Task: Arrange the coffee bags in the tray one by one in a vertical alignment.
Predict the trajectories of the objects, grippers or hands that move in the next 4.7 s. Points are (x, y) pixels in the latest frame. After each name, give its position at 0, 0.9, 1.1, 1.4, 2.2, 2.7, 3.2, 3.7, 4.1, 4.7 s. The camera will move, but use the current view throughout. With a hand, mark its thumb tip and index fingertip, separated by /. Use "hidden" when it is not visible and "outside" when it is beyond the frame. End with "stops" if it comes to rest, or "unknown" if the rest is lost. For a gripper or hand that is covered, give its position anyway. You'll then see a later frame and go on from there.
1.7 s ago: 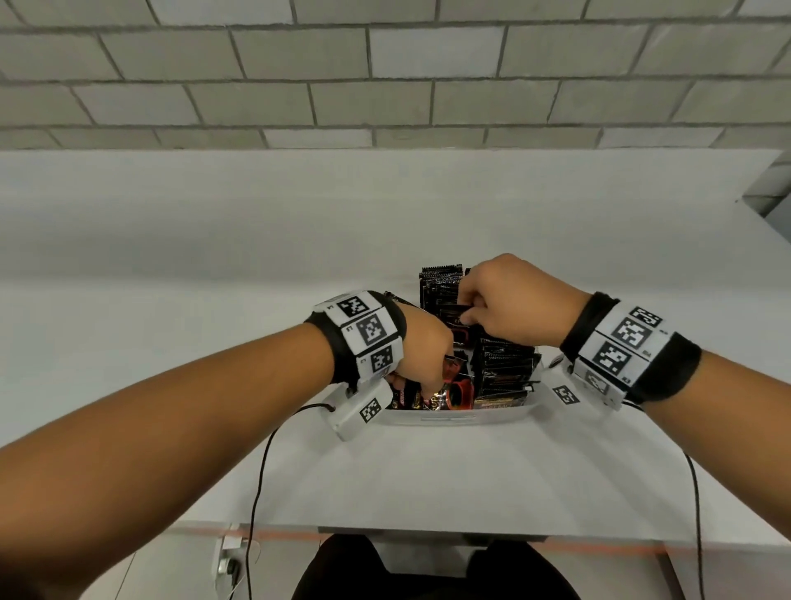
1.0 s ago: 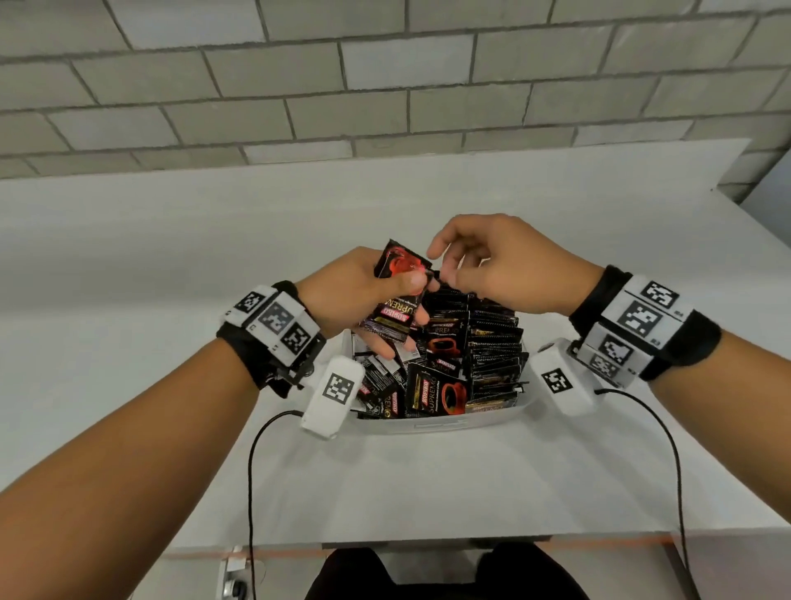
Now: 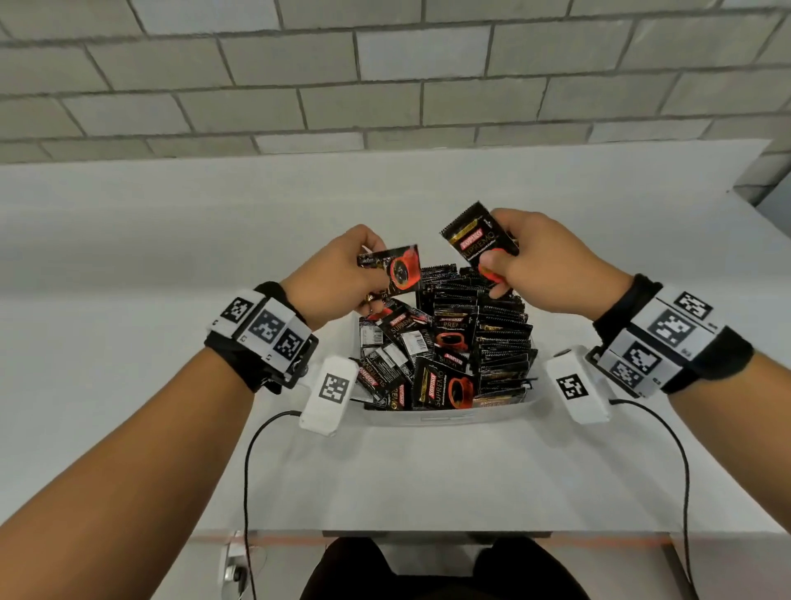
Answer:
black and red coffee bag: (480, 239) (462, 277) (468, 277) (446, 297) (449, 321) (455, 332) (455, 332) hidden hidden hidden
black and red coffee bag: (392, 268) (452, 306) (457, 305) hidden hidden hidden hidden hidden hidden hidden
left hand: (385, 278)/(381, 259) (445, 282)/(436, 246) (455, 303)/(433, 302) (456, 395)/(450, 359) (445, 404)/(434, 366) (442, 398)/(439, 357) (431, 314)/(441, 312) (418, 353)/(397, 316) (437, 349)/(411, 330) (411, 378)/(430, 327)
right hand: (483, 254)/(474, 248) (446, 296)/(451, 276) (458, 296)/(473, 291) (453, 311)/(433, 294) (457, 309)/(428, 310) (459, 313)/(455, 300) (456, 301)/(466, 295) (446, 371)/(429, 366) (453, 365)/(434, 369) (475, 333)/(450, 326)

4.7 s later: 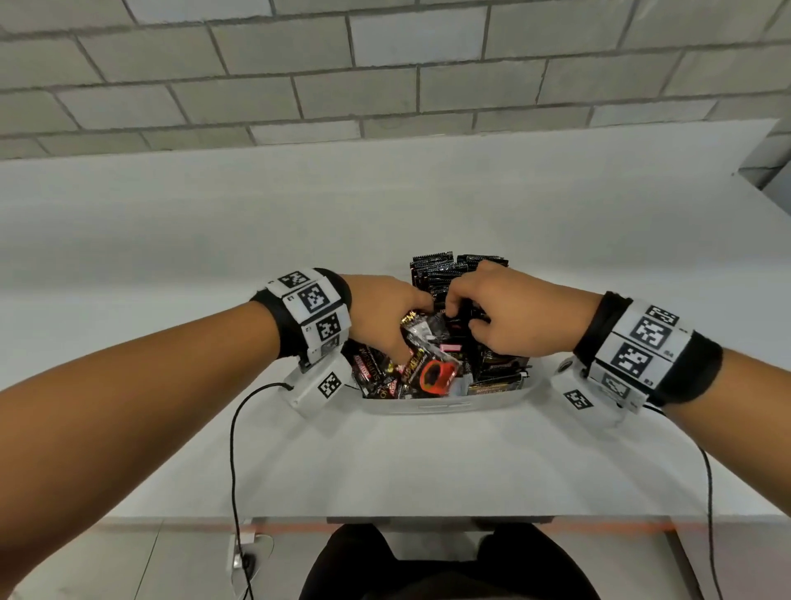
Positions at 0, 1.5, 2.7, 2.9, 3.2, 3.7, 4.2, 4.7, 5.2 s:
bunch of black and red coffee bags: (423, 340) (410, 276) (347, 226) (354, 252) (384, 264) (348, 260) (318, 287) (346, 291) (322, 295)
black and red coffee bag: hidden hidden (440, 278) (442, 291) (426, 288) (358, 279) (327, 299) (353, 303) (327, 313)
black and red coffee bag: hidden hidden hidden hidden hidden (405, 266) (427, 302) (492, 266) (432, 292)
black and red coffee bag: hidden (403, 251) (302, 212) (313, 235) (361, 240) (319, 232) (285, 258) (324, 260) (300, 265)
left hand: (409, 366)/(428, 316) (404, 284)/(417, 249) (358, 241)/(336, 208) (365, 266)/(347, 237) (381, 275)/(393, 250) (357, 275)/(346, 232) (322, 293)/(309, 258) (349, 298)/(337, 266) (328, 301)/(315, 271)
right hand: (472, 320)/(447, 314) (429, 269)/(424, 244) (457, 279)/(462, 272) (455, 276)/(454, 264) (436, 273)/(453, 262) (401, 278)/(406, 254) (464, 276)/(444, 281) (482, 265)/(468, 225) (446, 284)/(432, 282)

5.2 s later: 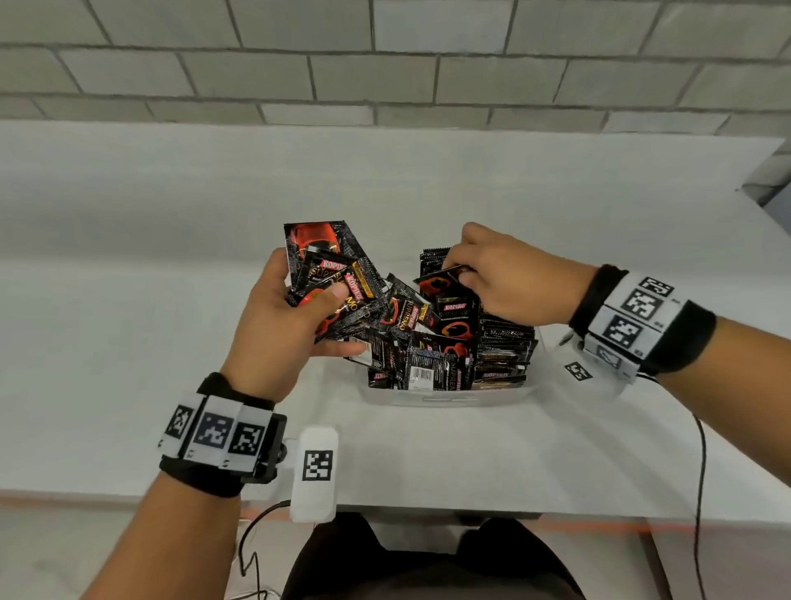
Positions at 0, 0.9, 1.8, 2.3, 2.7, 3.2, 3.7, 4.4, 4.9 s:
bunch of black and red coffee bags: (335, 280) (339, 283) (395, 282) (374, 273) (369, 290) (415, 381) (405, 345) (426, 290) (392, 275)
black and red coffee bag: (339, 298) (346, 299) (395, 304) (416, 282) (473, 278) (462, 327) hidden hidden hidden
black and red coffee bag: (444, 285) (454, 313) hidden hidden hidden hidden hidden hidden hidden
black and red coffee bag: (315, 247) (317, 250) (383, 246) (371, 241) (388, 256) (445, 383) (439, 332) (451, 243) (472, 250)
black and red coffee bag: hidden hidden hidden hidden hidden hidden hidden (418, 286) (386, 275)
left hand: (341, 286)/(329, 254) (343, 290)/(335, 256) (402, 297)/(397, 263) (372, 267)/(384, 254) (369, 282)/(381, 271) (434, 368)/(445, 359) (420, 329)/(430, 330) (418, 272)/(428, 262) (384, 258)/(390, 252)
right hand: (458, 278)/(443, 275) (453, 291)/(457, 279) (417, 295)/(429, 257) (440, 275)/(446, 249) (487, 268)/(495, 258) (466, 309)/(475, 301) (462, 312)/(469, 280) (469, 261)/(472, 237) (478, 275)/(509, 264)

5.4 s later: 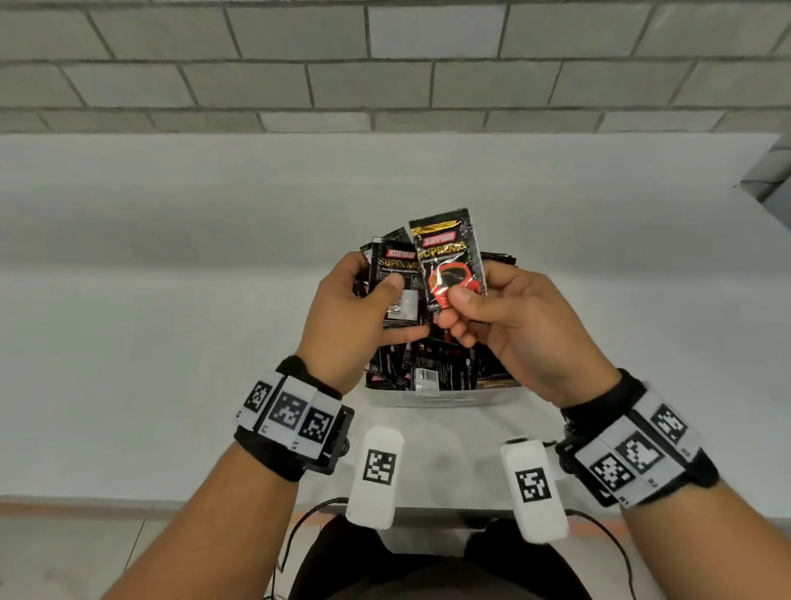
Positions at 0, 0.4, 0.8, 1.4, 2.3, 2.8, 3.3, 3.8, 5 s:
bunch of black and red coffee bags: (395, 278) (409, 276) (410, 285) (341, 286) (400, 300) (377, 293) (339, 289) (358, 290) (399, 299)
black and red coffee bag: (447, 260) (433, 287) (449, 311) (455, 327) hidden hidden hidden hidden hidden
black and red coffee bag: (398, 282) (384, 284) (369, 286) (348, 290) (430, 296) (441, 264) (460, 324) (458, 331) hidden
black and red coffee bag: hidden hidden (413, 267) (324, 259) (398, 268) (375, 278) (339, 273) (359, 274) (431, 326)
left hand: (398, 275)/(400, 268) (417, 297)/(417, 270) (421, 304)/(417, 281) (344, 296)/(337, 279) (388, 295)/(396, 287) (369, 294)/(372, 291) (329, 287)/(331, 284) (346, 289)/(351, 284) (419, 326)/(416, 291)
right hand: (454, 294)/(443, 289) (440, 317)/(452, 330) (454, 286)/(458, 265) (463, 311)/(463, 312) (440, 279)/(438, 274) (490, 232)/(456, 226) (455, 310)/(460, 298) (447, 317)/(466, 290) (422, 332)/(411, 241)

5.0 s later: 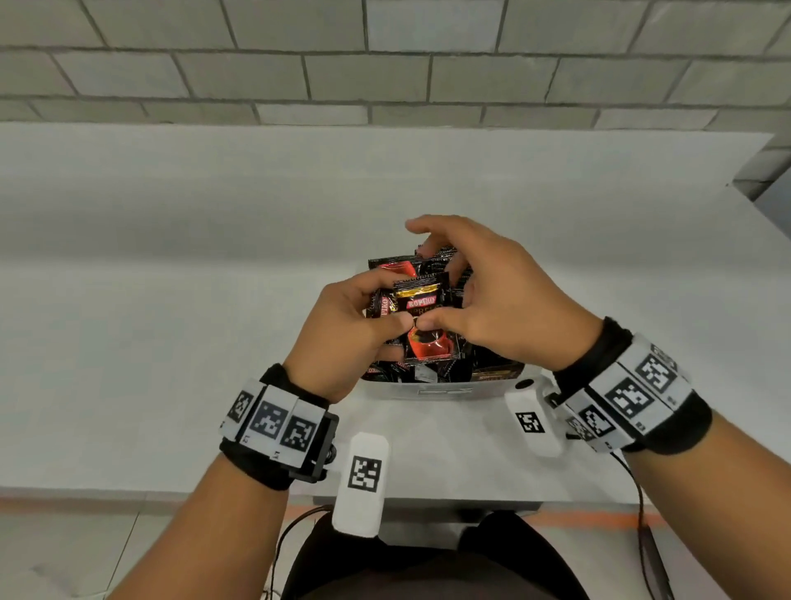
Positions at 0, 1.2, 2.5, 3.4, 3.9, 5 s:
bunch of black and red coffee bags: (395, 291) (351, 293) (385, 293) (358, 293) (372, 292) (363, 295)
black and red coffee bag: (426, 318) (456, 329) hidden hidden hidden hidden
black and red coffee bag: hidden (358, 298) (418, 296) (458, 324) hidden hidden
black and red coffee bag: (394, 271) (325, 265) (381, 277) (326, 262) (337, 260) (451, 287)
left hand: (415, 318)/(412, 283) (344, 312)/(354, 282) (408, 310)/(419, 299) (345, 292)/(358, 280) (359, 304)/(365, 277) (360, 295)/(341, 250)
right hand: (418, 323)/(407, 233) (458, 307)/(465, 306) (438, 306)/(434, 271) (467, 322)/(471, 311) (441, 280)/(445, 281) (460, 273)/(454, 235)

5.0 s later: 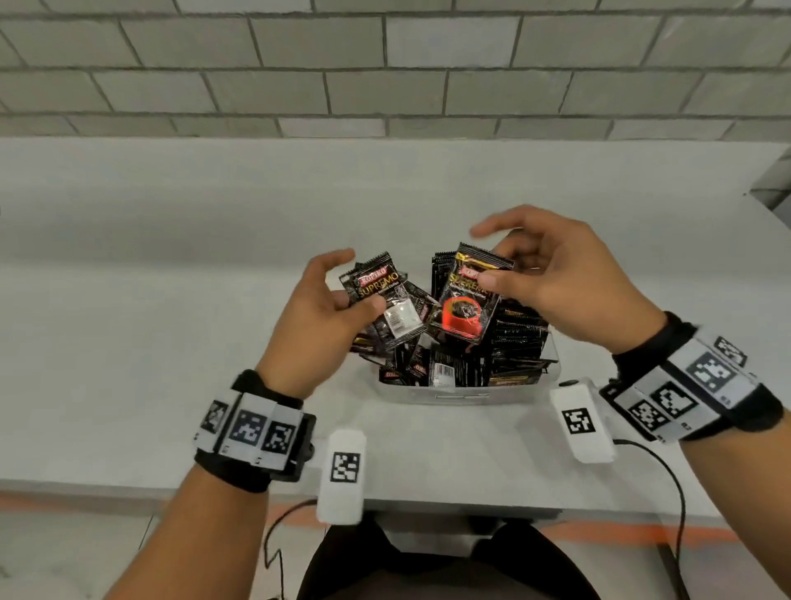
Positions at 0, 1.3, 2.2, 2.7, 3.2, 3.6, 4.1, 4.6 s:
bunch of black and red coffee bags: (384, 301) (410, 374) (424, 304) hidden hidden hidden hidden hidden
black and red coffee bag: (471, 293) (480, 347) hidden hidden hidden hidden hidden hidden
black and red coffee bag: (384, 301) (411, 376) (471, 310) (466, 308) (473, 344) (477, 347) hidden hidden
black and red coffee bag: hidden hidden (419, 304) (361, 285) (385, 290) (435, 296) (462, 325) (479, 344)
left hand: (382, 300)/(363, 257) (418, 374)/(425, 363) (444, 281)/(437, 280) (381, 288)/(372, 263) (394, 309)/(396, 276) (429, 312)/(421, 294) (443, 299)/(435, 280) (421, 372)/(432, 350)
right hand: (480, 280)/(474, 243) (466, 324)/(482, 320) (522, 301)/(490, 300) (484, 302)/(484, 286) (473, 333)/(472, 314) (463, 278)/(459, 263) (447, 306)/(445, 277) (476, 329)/(478, 321)

